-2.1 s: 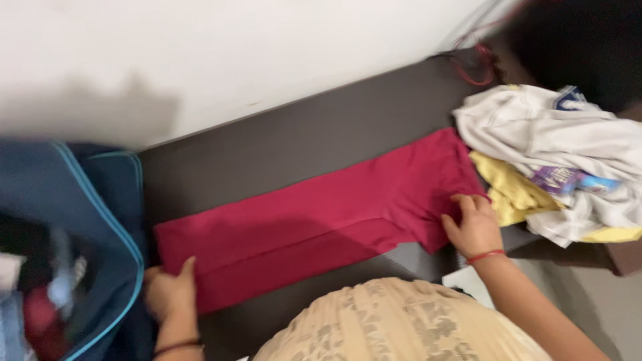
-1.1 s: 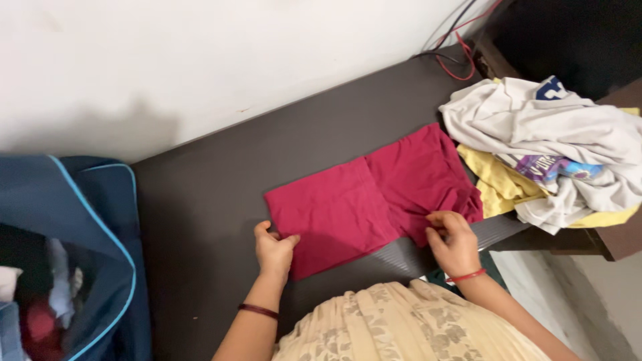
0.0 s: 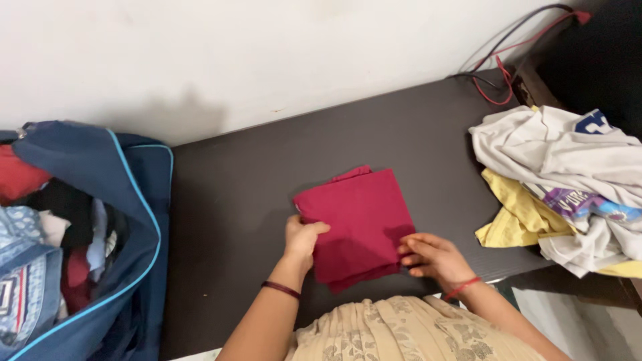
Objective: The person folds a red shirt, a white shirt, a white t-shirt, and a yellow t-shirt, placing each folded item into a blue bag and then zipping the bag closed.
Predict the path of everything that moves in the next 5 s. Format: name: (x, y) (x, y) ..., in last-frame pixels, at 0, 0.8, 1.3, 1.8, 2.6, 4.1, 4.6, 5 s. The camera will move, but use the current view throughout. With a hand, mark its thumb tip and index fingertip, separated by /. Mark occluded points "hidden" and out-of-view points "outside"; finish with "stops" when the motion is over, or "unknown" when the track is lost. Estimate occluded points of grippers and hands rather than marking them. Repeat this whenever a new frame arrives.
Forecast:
red shirt: (356, 229) (327, 213) (288, 228) (46, 262) (26, 285) stops
white polo shirt with navy logo: (557, 150) (557, 150) (557, 150) (557, 150) (557, 150) (412, 173) (375, 189) (313, 211)
left hand: (328, 222)/(324, 214) (286, 248)/(264, 237) (215, 279)/(219, 233) outside (88, 247)/(45, 225) (258, 194)/(269, 198) (287, 246)/(285, 221) (288, 214)/(287, 196)
right hand: (415, 242)/(406, 241) (385, 209)/(382, 208) (290, 251)/(267, 219) (95, 292)/(69, 271) (214, 261)/(204, 254) (388, 239)/(381, 236) (414, 258)/(399, 239) (403, 194)/(400, 185)

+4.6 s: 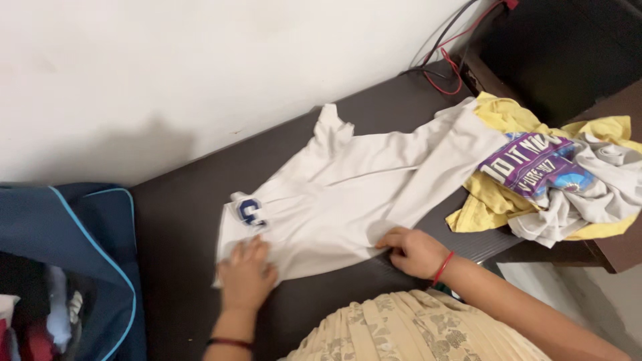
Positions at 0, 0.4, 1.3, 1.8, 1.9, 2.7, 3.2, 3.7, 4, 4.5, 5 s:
white polo shirt with navy logo: (346, 196) (289, 229) (296, 239) (311, 245) (296, 229) (322, 218) (291, 166) (303, 181) (319, 203) (329, 219) (318, 194)
left hand: (270, 268)/(263, 242) (265, 235)/(261, 216) (221, 326)/(220, 306) (152, 240)/(126, 214) (160, 219)/(125, 189) (240, 345)/(234, 352) (142, 201)/(110, 216) (166, 279)/(149, 259) (235, 333)/(221, 321) outside (214, 269)/(216, 261)
right hand: (398, 255)/(380, 239) (376, 193)/(371, 185) (430, 239)/(416, 226) (463, 141)/(444, 138) (433, 132)/(428, 141) (458, 242)/(466, 245) (436, 91)/(418, 89) (472, 140)/(463, 142) (460, 213)/(462, 213) (504, 225)/(497, 233) (452, 190)/(448, 191)

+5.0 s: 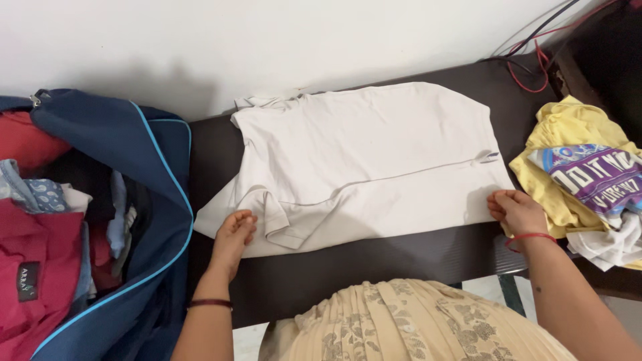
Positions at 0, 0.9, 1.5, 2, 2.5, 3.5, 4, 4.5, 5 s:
white polo shirt with navy logo: (361, 170) (352, 181) (352, 184) (361, 192) (351, 210) (371, 210) (370, 212) (361, 200) (345, 202)
left hand: (251, 219)/(252, 213) (309, 236)/(295, 205) (249, 151)/(233, 146) (231, 173)/(235, 160) (277, 213)/(252, 203) (243, 222)/(245, 215) (246, 173)/(229, 152) (210, 167)/(203, 172) (302, 211)/(279, 184)
right hand: (501, 195)/(495, 195) (400, 223)/(406, 197) (465, 131)/(471, 116) (469, 132)/(464, 123) (426, 160)/(451, 145) (514, 189)/(519, 171) (479, 170)/(468, 141) (493, 146)/(497, 139) (472, 180)/(486, 169)

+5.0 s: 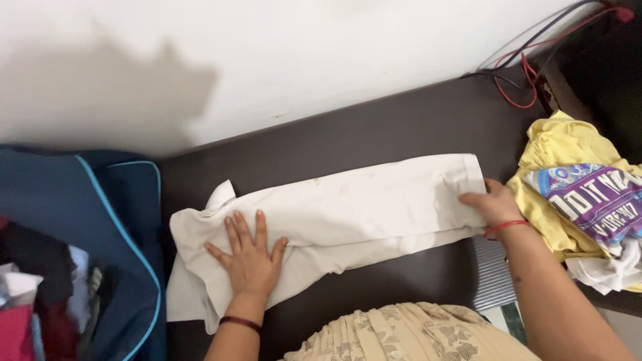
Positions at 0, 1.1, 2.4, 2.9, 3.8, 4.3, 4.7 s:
white polo shirt with navy logo: (331, 226) (324, 236) (281, 256) (257, 262) (257, 290) outside outside
blue duffel bag: (78, 256) (78, 256) (78, 256) (78, 256) (78, 256) (78, 256) (64, 287)
left hand: (285, 239)/(259, 212) (311, 245)/(299, 223) (267, 263)/(230, 250) (204, 246)/(243, 226) (240, 289)/(202, 270) outside outside
right hand: (462, 197)/(476, 182) (427, 189)/(402, 174) (315, 247)/(336, 202) (298, 329)/(241, 324) (285, 285)/(273, 237) outside outside

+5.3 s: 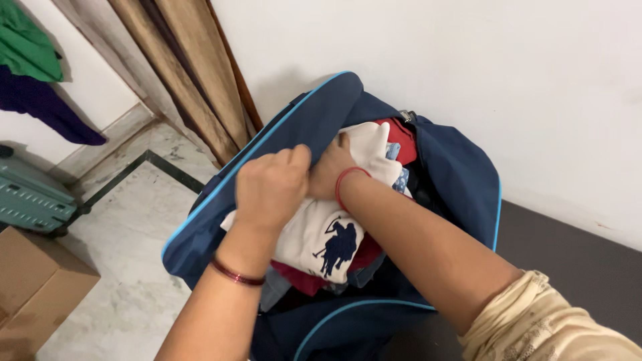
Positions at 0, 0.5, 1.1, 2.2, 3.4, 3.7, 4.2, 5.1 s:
white polo shirt with navy logo: (321, 211) (330, 204) (341, 143) (284, 171) stops
blue duffel bag: (331, 221) (335, 221) (332, 222) outside stops
left hand: (304, 162)/(302, 162) (213, 202)/(208, 189) (285, 193)/(278, 203) (428, 264)/(419, 210) outside (582, 311)/(557, 292) outside (569, 225)/(559, 225)
right hand: (291, 187)/(291, 147) (345, 237)/(329, 164) (307, 221)/(298, 188) (478, 283)/(471, 273) outside outside outside outside

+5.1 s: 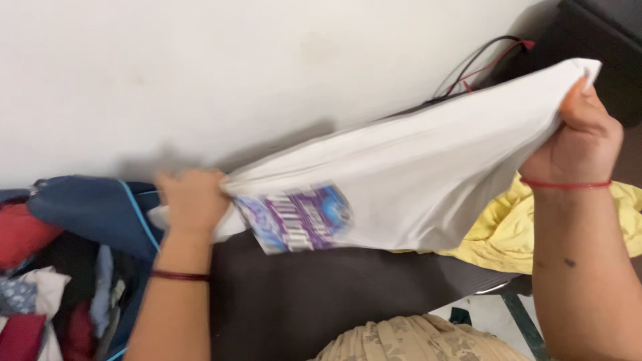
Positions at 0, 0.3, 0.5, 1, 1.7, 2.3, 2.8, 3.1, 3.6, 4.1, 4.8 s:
white t-shirt with purple and blue print: (386, 180) (269, 171) (296, 207) (389, 195) (306, 110) (330, 210) (325, 209) (315, 211) (319, 214) (334, 231) (321, 208)
yellow t-shirt: (517, 231) (517, 231) (517, 231) (556, 165) (519, 179) stops
left hand: (224, 178)/(223, 181) (189, 235)/(185, 237) (249, 288)/(246, 274) (296, 280)/(294, 257) (113, 145)/(123, 126) (226, 318)/(229, 319) (230, 309)/(222, 315) (226, 331)/(224, 340) (218, 335)/(220, 328) outside (248, 282)/(243, 282)
right hand: (581, 81)/(547, 88) (462, 146)/(449, 135) (401, 215)/(395, 206) (509, 195)/(515, 190) (507, 14)/outside (479, 193)/(476, 199) (456, 217)/(484, 194) (480, 204)/(479, 214) (471, 217)/(471, 214) (520, 243)/(516, 236) (434, 215)/(437, 203)

